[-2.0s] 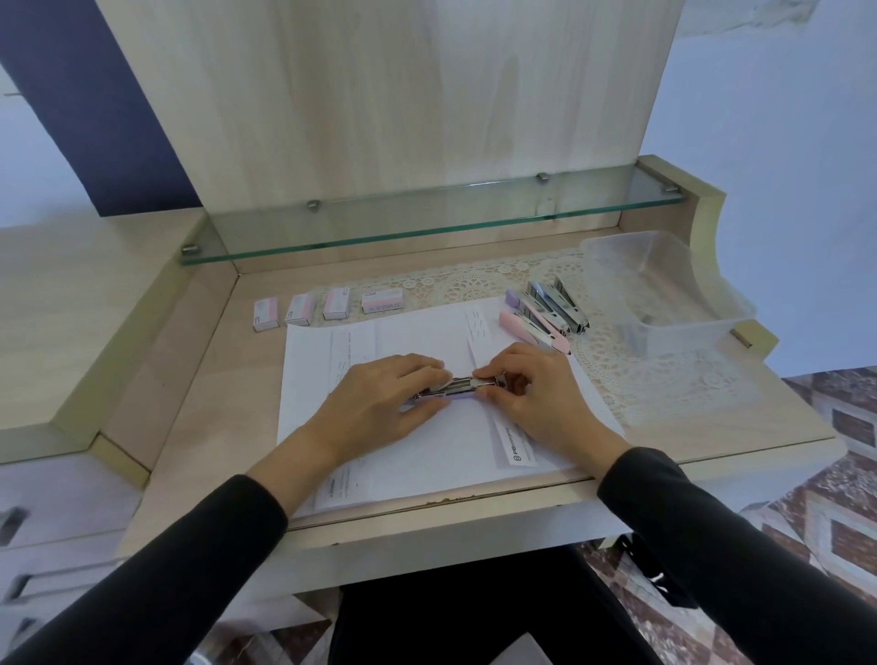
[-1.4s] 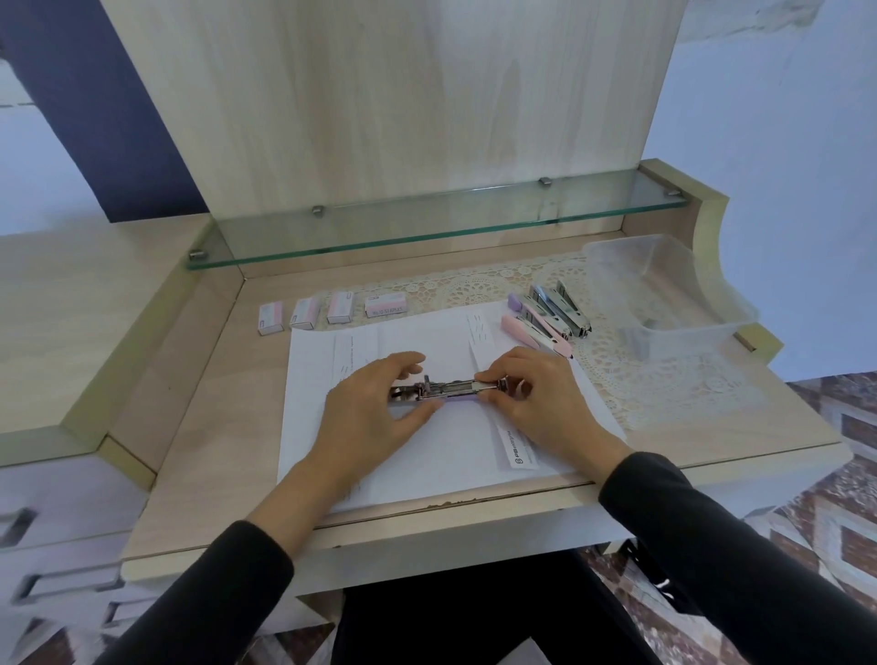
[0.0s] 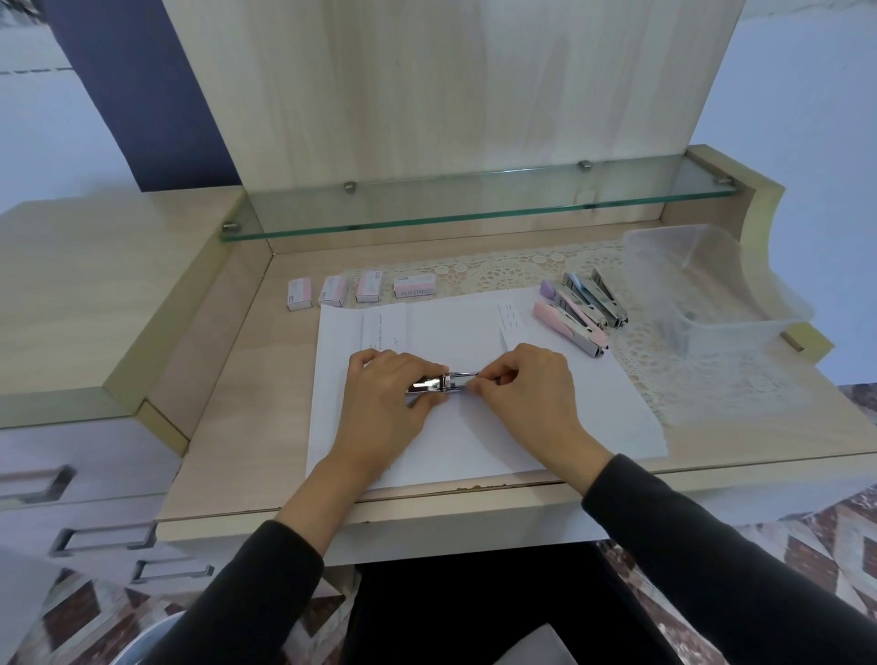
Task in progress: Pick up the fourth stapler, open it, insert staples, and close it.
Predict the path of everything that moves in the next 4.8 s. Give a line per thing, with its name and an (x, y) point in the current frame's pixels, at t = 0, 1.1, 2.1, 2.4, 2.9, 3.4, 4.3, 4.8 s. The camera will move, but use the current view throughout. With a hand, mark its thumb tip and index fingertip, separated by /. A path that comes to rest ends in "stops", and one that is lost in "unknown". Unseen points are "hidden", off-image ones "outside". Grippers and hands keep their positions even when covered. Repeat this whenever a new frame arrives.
short strip of staples: (462, 378) (462, 378) (457, 378) (468, 377) (462, 377) (471, 375) (458, 376) (491, 360)
right hand: (470, 373)/(474, 377) (473, 378)/(472, 379) (477, 366)/(474, 376) (489, 364)/(488, 375) (469, 363)/(509, 364) (478, 371)/(487, 374) (470, 364)/(471, 372) (493, 356)/(503, 365)

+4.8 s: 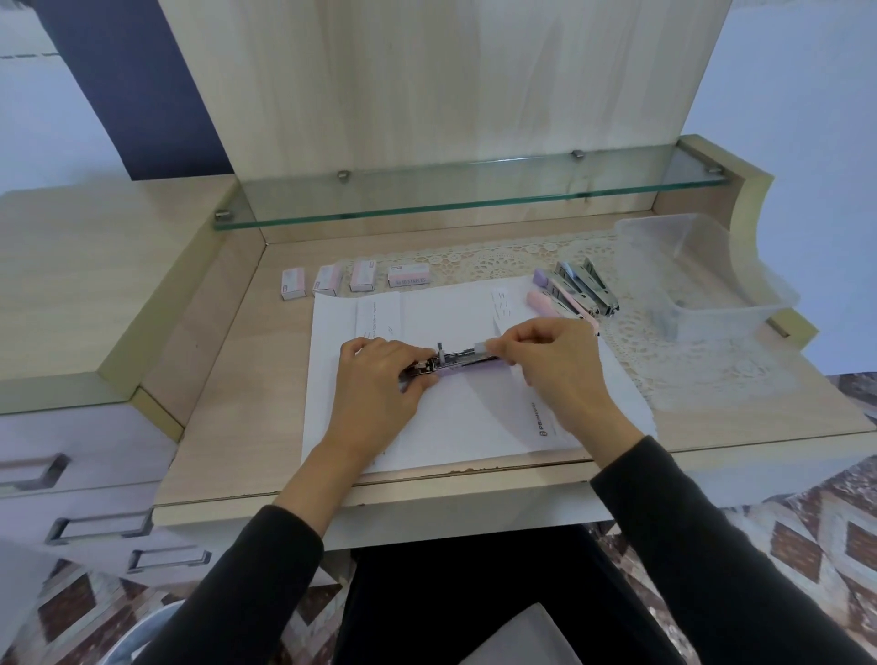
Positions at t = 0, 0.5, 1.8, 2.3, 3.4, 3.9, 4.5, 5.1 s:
pink and white staple box: (408, 274) (408, 274) (408, 274) (406, 274) (433, 300) (428, 312) stops
short strip of staples: (484, 347) hidden (679, 303) stops
left hand: (435, 379)/(429, 361) (436, 376)/(427, 356) (437, 359)/(432, 354) (396, 271)/(395, 251) (423, 312)/(422, 286) (430, 323)/(426, 286) (430, 321)/(428, 296) (431, 319)/(427, 294)
right hand: (486, 342)/(495, 351) (678, 229)/(677, 227) (480, 358)/(471, 351) (475, 354)/(469, 350) (447, 311)/(448, 285) (457, 317)/(452, 292) (461, 300)/(466, 306) (445, 291)/(469, 309)

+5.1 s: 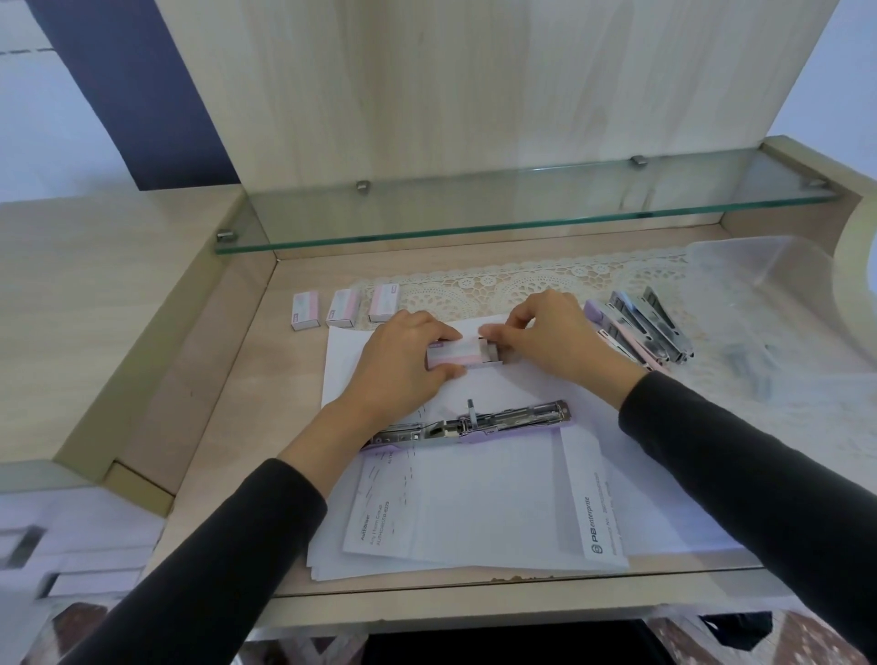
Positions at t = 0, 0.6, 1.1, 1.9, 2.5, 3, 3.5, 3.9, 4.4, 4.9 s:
pink and white staple box: (460, 352) (459, 353) (459, 352) (455, 352) (454, 341) (457, 338) (442, 318) (443, 303) (438, 309) (438, 309)
short strip of staples: (491, 350) (494, 349) (522, 330) (523, 324) (507, 340) (504, 331) (501, 322) (527, 324) (552, 342) (513, 392)
left hand: (463, 361)/(458, 329) (462, 361)/(457, 329) (463, 360)/(456, 329) (460, 361)/(453, 329) (455, 357)/(450, 321) (461, 351)/(458, 316) (447, 325)/(443, 298) (443, 304)/(440, 285) (435, 303)/(435, 289) (472, 434)/(463, 403)
right hand: (480, 328)/(507, 348) (497, 347)/(513, 342) (520, 328)/(528, 333) (536, 316)/(512, 312) (500, 330)/(506, 339) (483, 336)/(496, 344) (509, 333)/(493, 316) (530, 334)/(517, 320) (558, 355)/(547, 340) (515, 389)/(498, 390)

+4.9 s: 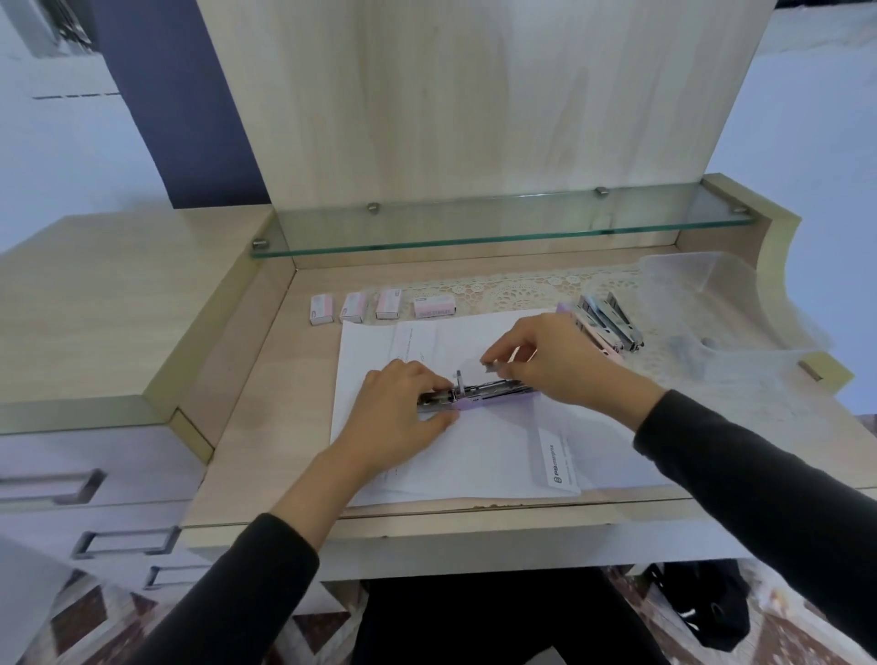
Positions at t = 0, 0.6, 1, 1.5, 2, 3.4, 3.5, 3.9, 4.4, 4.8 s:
purple stapler: (452, 398) (454, 400) (455, 400) (456, 400) (456, 398) (441, 402) (441, 399) (438, 384) (432, 381) (445, 384)
short strip of staples: (493, 366) (485, 392) (482, 396) hidden hidden hidden hidden hidden hidden hidden
left hand: (460, 402)/(454, 380) (448, 413)/(446, 397) (447, 412)/(445, 397) (452, 405)/(447, 394) (455, 404)/(450, 374) (386, 413)/(376, 384) (379, 409)/(380, 380) (404, 375)/(403, 332) (455, 424)/(414, 332) (449, 392)/(438, 357)
right hand: (495, 363)/(482, 365) (497, 388)/(485, 387) (497, 389)/(483, 396) (520, 392)/(509, 389) (517, 400)/(507, 385) (505, 398)/(504, 383) (507, 394)/(505, 377) (457, 388)/(451, 362) (443, 410)/(440, 373) (425, 399)/(420, 368)

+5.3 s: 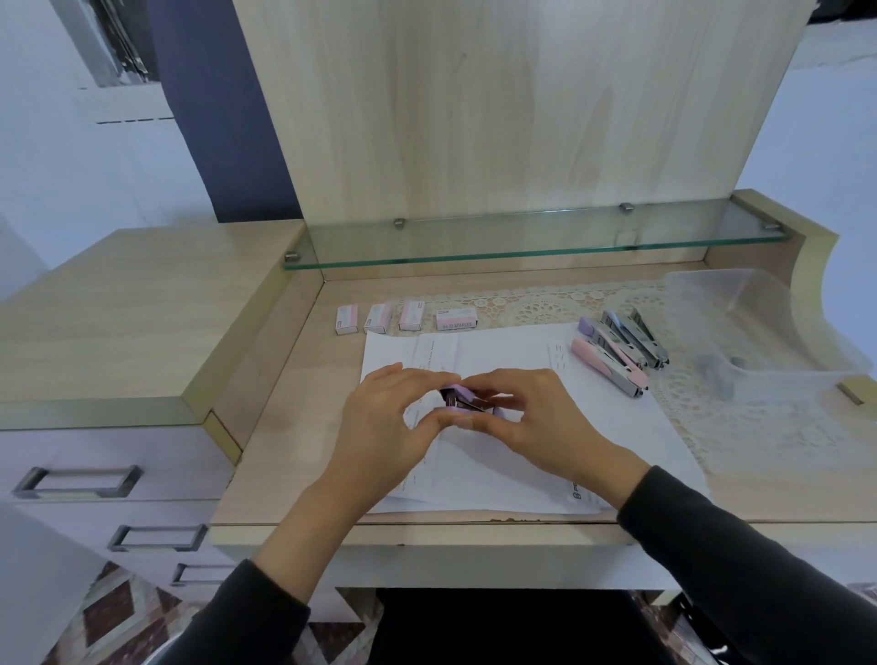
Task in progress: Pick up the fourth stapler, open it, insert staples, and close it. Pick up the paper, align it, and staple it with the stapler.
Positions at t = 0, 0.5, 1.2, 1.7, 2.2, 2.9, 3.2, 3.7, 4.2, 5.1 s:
purple stapler: (469, 400) (528, 388) (665, 378) (628, 356) (587, 356) (580, 370) (580, 382) (575, 377) stops
white printed paper with folded edge: (477, 436) (477, 436) (488, 413) (481, 428) (486, 420) (487, 422) (486, 428) (480, 425) stops
left hand: (463, 402)/(460, 374) (511, 408)/(503, 339) (566, 394)/(551, 322) (569, 397)/(550, 327) (576, 379)/(558, 296) (556, 360)/(556, 288) (545, 322)/(542, 308) (539, 320)/(541, 305) (545, 320)/(547, 303) (549, 321)/(547, 307)
right hand: (448, 408)/(443, 390) (505, 419)/(521, 379) (637, 339)/(614, 344) (606, 339)/(592, 339) (564, 352)/(566, 347) (557, 370)/(618, 364) (559, 386)/(613, 376) (555, 382)/(610, 375) (553, 380)/(607, 369) (551, 385)/(597, 379)

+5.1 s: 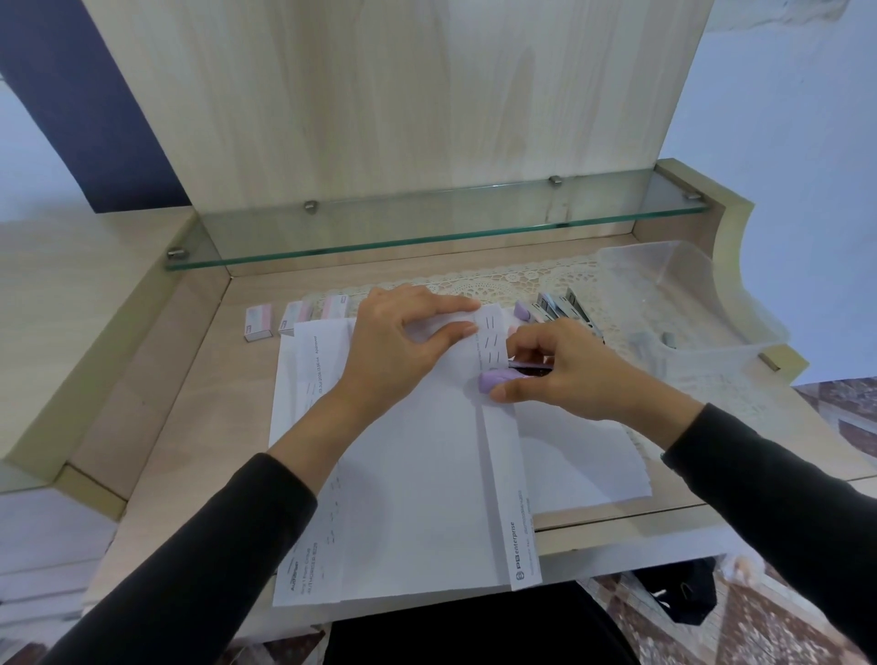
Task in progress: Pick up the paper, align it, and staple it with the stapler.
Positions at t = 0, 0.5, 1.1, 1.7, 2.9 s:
purple stapler: (508, 377) (511, 386) (512, 381) (514, 384) (503, 335)
left hand: (477, 317)/(476, 300) (471, 323)/(469, 302) (474, 323)/(472, 302) (479, 321)/(477, 306) (414, 360)/(418, 344)
right hand: (485, 386)/(533, 375) (489, 403)/(527, 386) (487, 396)/(509, 380) (492, 395)/(518, 382) (491, 329)/(519, 356)

